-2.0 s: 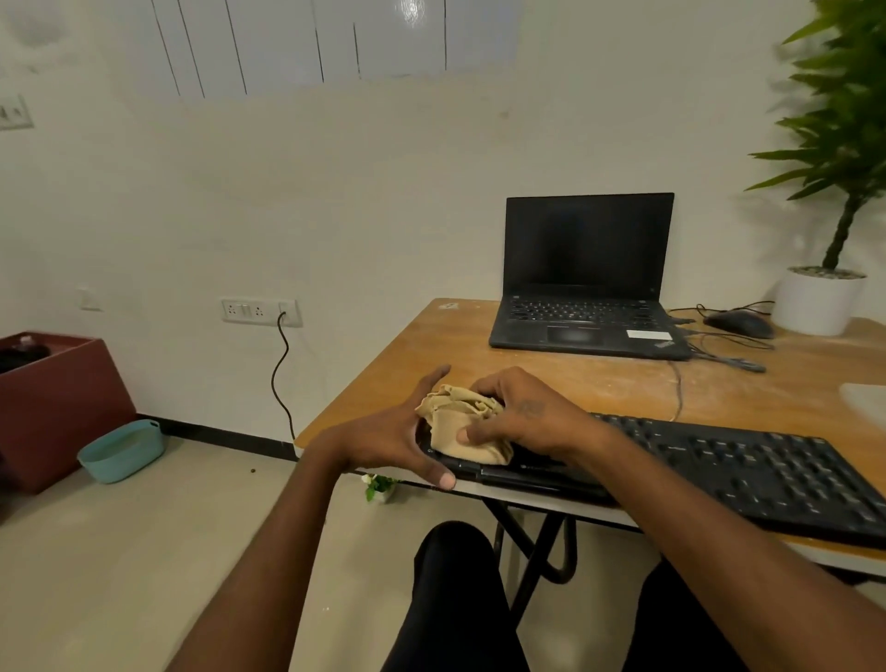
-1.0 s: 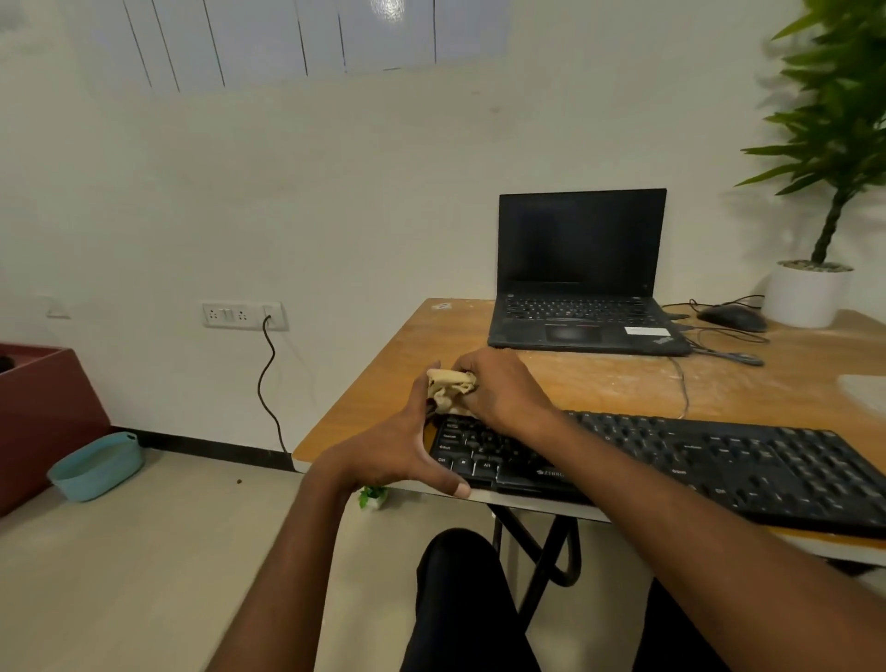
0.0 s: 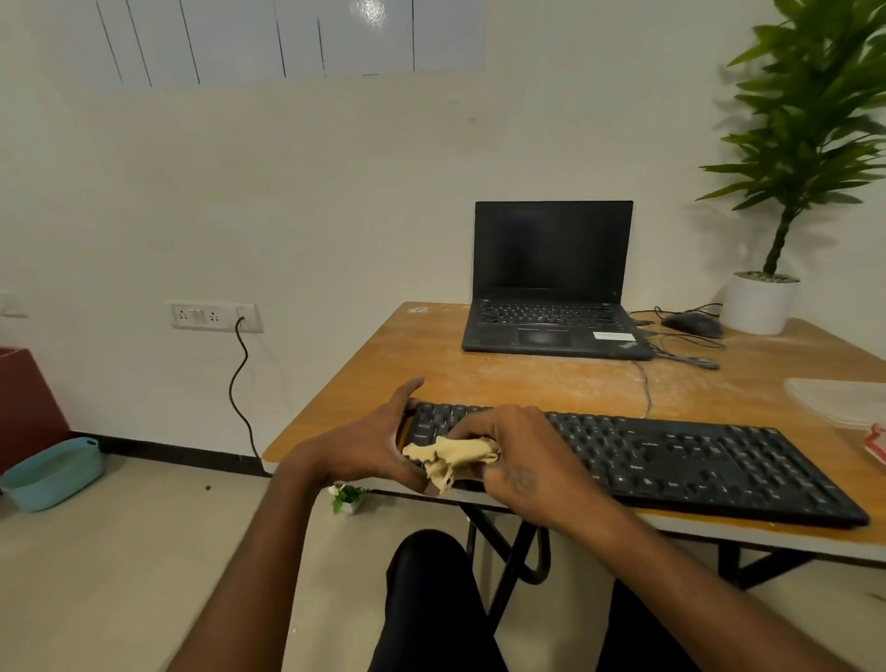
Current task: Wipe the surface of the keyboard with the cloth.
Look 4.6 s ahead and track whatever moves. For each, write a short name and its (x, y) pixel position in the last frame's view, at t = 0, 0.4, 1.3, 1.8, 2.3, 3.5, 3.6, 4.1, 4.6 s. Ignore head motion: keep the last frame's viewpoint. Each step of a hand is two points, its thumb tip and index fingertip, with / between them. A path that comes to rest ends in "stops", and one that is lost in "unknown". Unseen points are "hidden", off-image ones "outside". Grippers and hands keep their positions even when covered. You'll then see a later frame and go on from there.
crumpled beige cloth: (448, 459) (478, 401) (489, 401) (524, 391) (537, 437) (572, 434) (589, 458) (596, 410) (643, 409)
left hand: (426, 494)/(424, 380) (446, 486)/(447, 377) (450, 486)/(446, 388) (447, 486)/(448, 391) (449, 484)/(452, 388) (450, 487)/(458, 400) stops
right hand: (475, 470)/(439, 451) (493, 406)/(471, 392) (512, 412)/(485, 395) (544, 397)/(516, 379) (575, 448)/(522, 422) (613, 444)/(561, 415) (638, 471)/(578, 433) (626, 415)/(589, 394) (676, 415)/(635, 390)

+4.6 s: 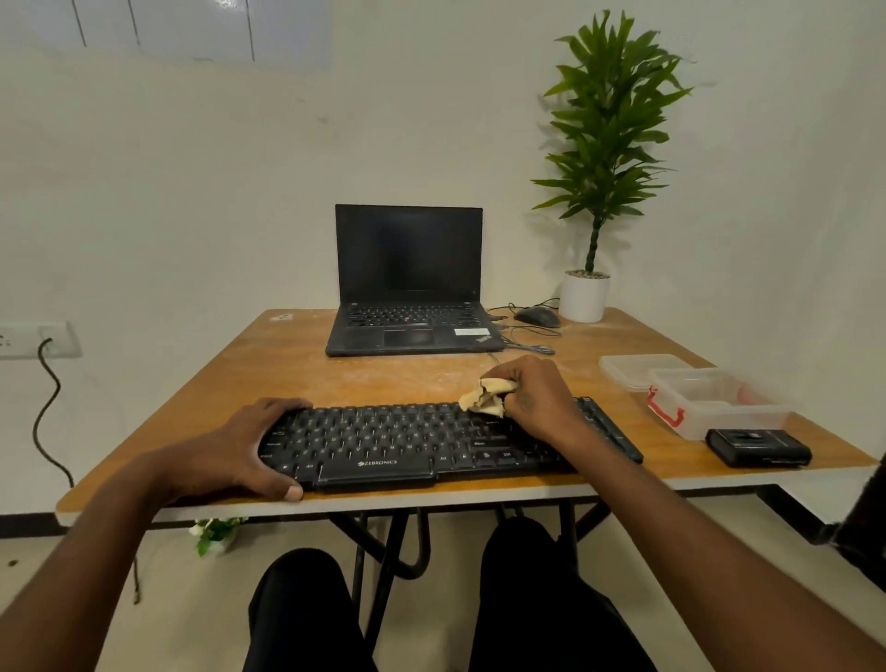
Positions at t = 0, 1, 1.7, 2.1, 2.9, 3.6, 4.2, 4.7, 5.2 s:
crumpled beige cloth: (486, 396) (514, 409) (555, 402) (577, 401) (572, 388) (511, 391) (536, 421) (527, 425) (511, 432)
right hand: (512, 397)/(479, 379) (542, 409)/(505, 390) (585, 406)/(551, 382) (609, 405)/(569, 383) (596, 391)/(568, 372) (508, 394)/(499, 379) (549, 416)/(522, 398) (543, 421)/(515, 408) (519, 429)/(490, 410)

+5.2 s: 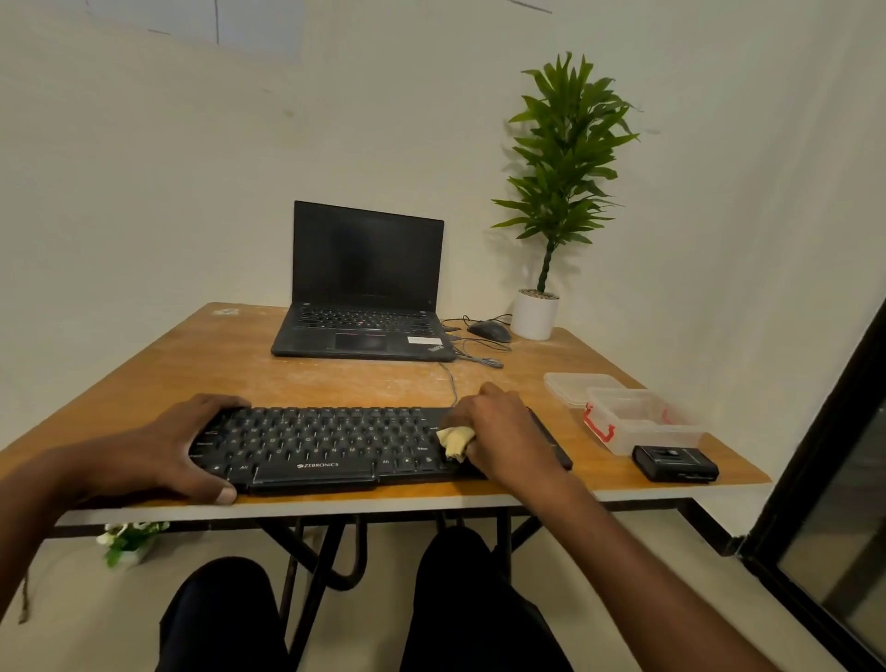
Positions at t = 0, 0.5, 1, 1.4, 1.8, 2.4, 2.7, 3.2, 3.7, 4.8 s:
crumpled beige cloth: (455, 441) (464, 448) (525, 426) (495, 425) (520, 396) (547, 421) (535, 400) (543, 391) (521, 397) (333, 393)
left hand: (224, 502)/(252, 412) (225, 501)/(252, 412) (224, 499)/(253, 412) (222, 501)/(251, 412) (221, 501)/(252, 412) (227, 501)/(261, 409) (226, 501)/(257, 410) (231, 499)/(261, 409) (234, 499)/(258, 406) (235, 501)/(253, 388)
right hand: (464, 438)/(436, 418) (476, 448)/(443, 427) (537, 440)/(529, 400) (510, 427)/(490, 403) (535, 397)/(521, 376) (574, 431)/(546, 403) (553, 412)/(532, 395) (548, 409)/(535, 397) (532, 404)/(517, 390) (350, 390)/(337, 375)

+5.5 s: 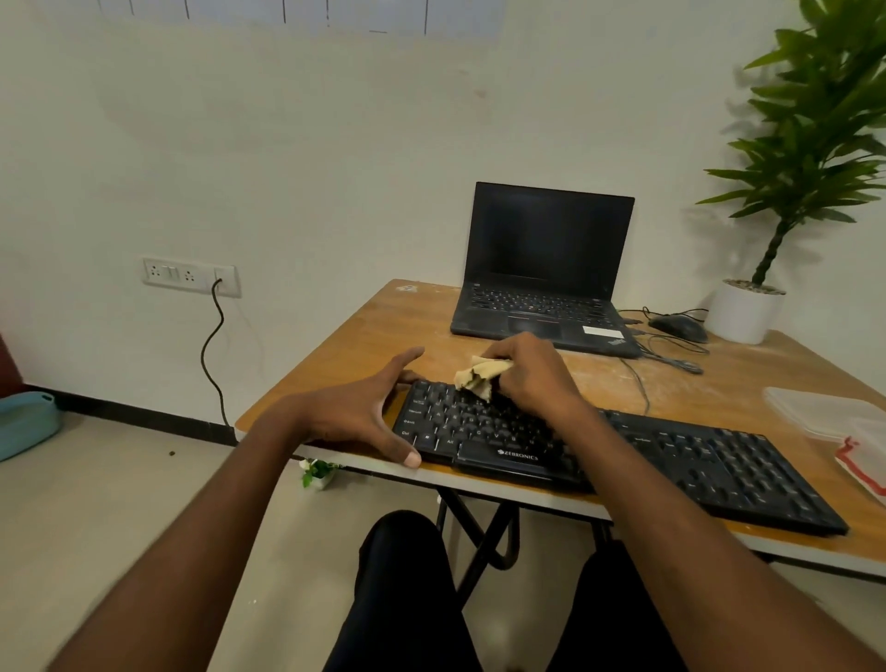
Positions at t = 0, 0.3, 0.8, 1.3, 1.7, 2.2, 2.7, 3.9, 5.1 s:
crumpled beige cloth: (480, 376) (419, 368) (412, 389) (428, 436) (434, 442) (542, 460) (621, 490) (697, 493) (699, 444)
left hand: (412, 463)/(426, 351) (416, 467)/(424, 349) (420, 466)/(419, 345) (414, 470)/(424, 367) (416, 467)/(425, 372) (420, 463)/(434, 377) stops
right hand: (497, 373)/(479, 357) (441, 372)/(418, 358) (435, 390)/(399, 378) (453, 448)/(413, 416) (451, 455)/(423, 420) (559, 473)/(532, 420) (646, 511)/(605, 455) (716, 513)/(679, 461) (727, 452)/(687, 417)

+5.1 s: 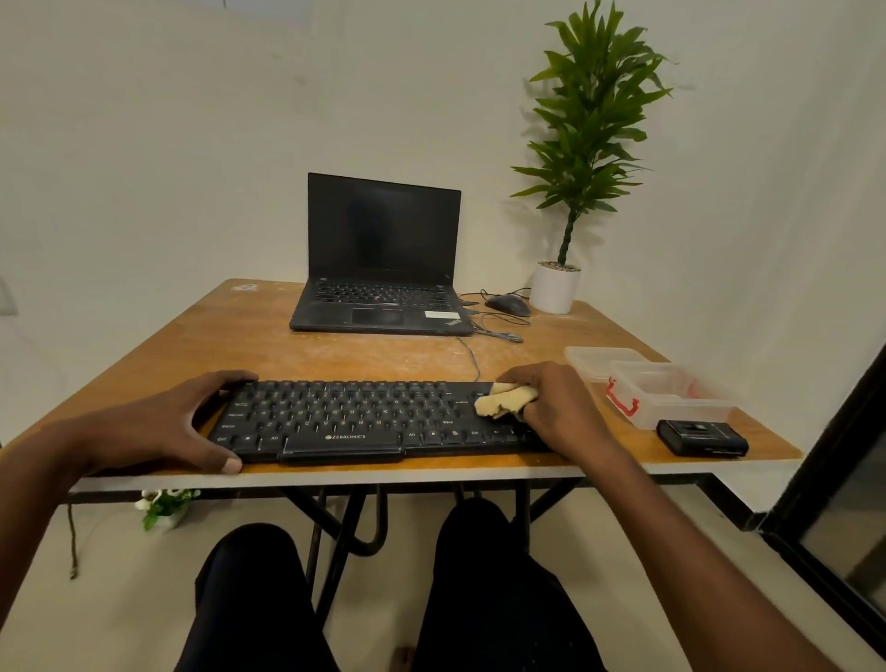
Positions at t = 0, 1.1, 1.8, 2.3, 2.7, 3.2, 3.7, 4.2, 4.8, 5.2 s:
crumpled beige cloth: (504, 400) (507, 408) (457, 378) (446, 372) (387, 371) (254, 392) (415, 386) (259, 409) (319, 399) (300, 417)
left hand: (229, 469)/(260, 379) (232, 471)/(260, 379) (235, 463)/(263, 370) (240, 466)/(265, 371) (241, 465)/(265, 370) (246, 464)/(262, 368) (247, 464)/(261, 363) (244, 468)/(259, 367) (248, 465)/(261, 366) (242, 469)/(260, 370)
right hand: (524, 403)/(493, 379) (527, 406)/(490, 397) (471, 378)/(443, 366) (454, 373)/(435, 354) (402, 368)/(374, 352) (281, 388)/(239, 373) (428, 380)/(408, 363) (285, 408)/(248, 392) (330, 393)/(311, 374) (321, 410)/(291, 392)

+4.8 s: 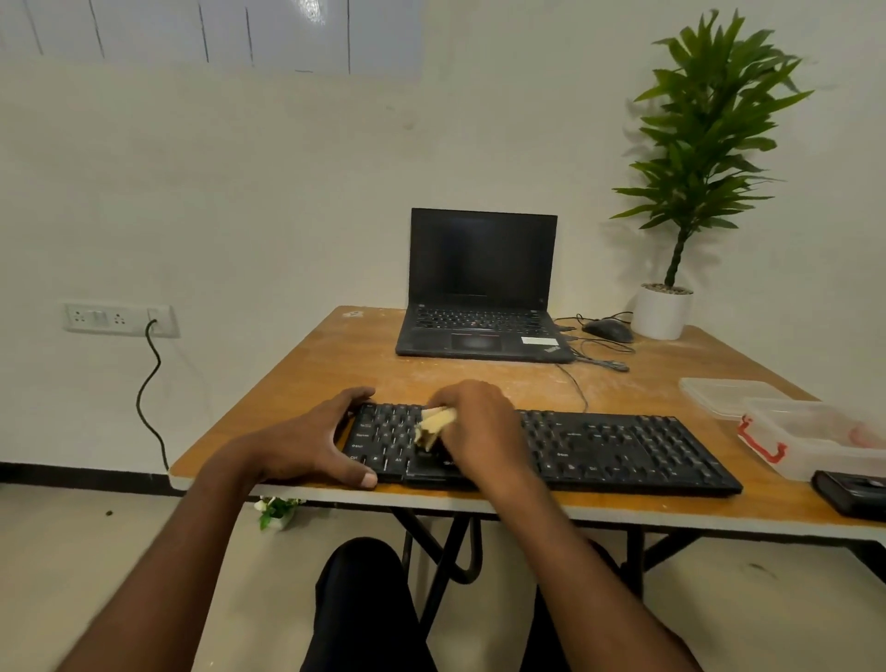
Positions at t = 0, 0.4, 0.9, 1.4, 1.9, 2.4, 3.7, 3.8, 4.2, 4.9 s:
crumpled beige cloth: (433, 425) (418, 442) (460, 440) (453, 454) (505, 455) (586, 467) (646, 461) (675, 452) (641, 440) (669, 408)
right hand: (444, 420)/(426, 401) (437, 437)/(410, 418) (475, 436)/(456, 414) (469, 455)/(440, 429) (518, 455)/(489, 423) (602, 469)/(569, 435) (675, 472)/(628, 440) (704, 461)/(659, 427) (662, 443)/(628, 418) (691, 409)/(668, 387)

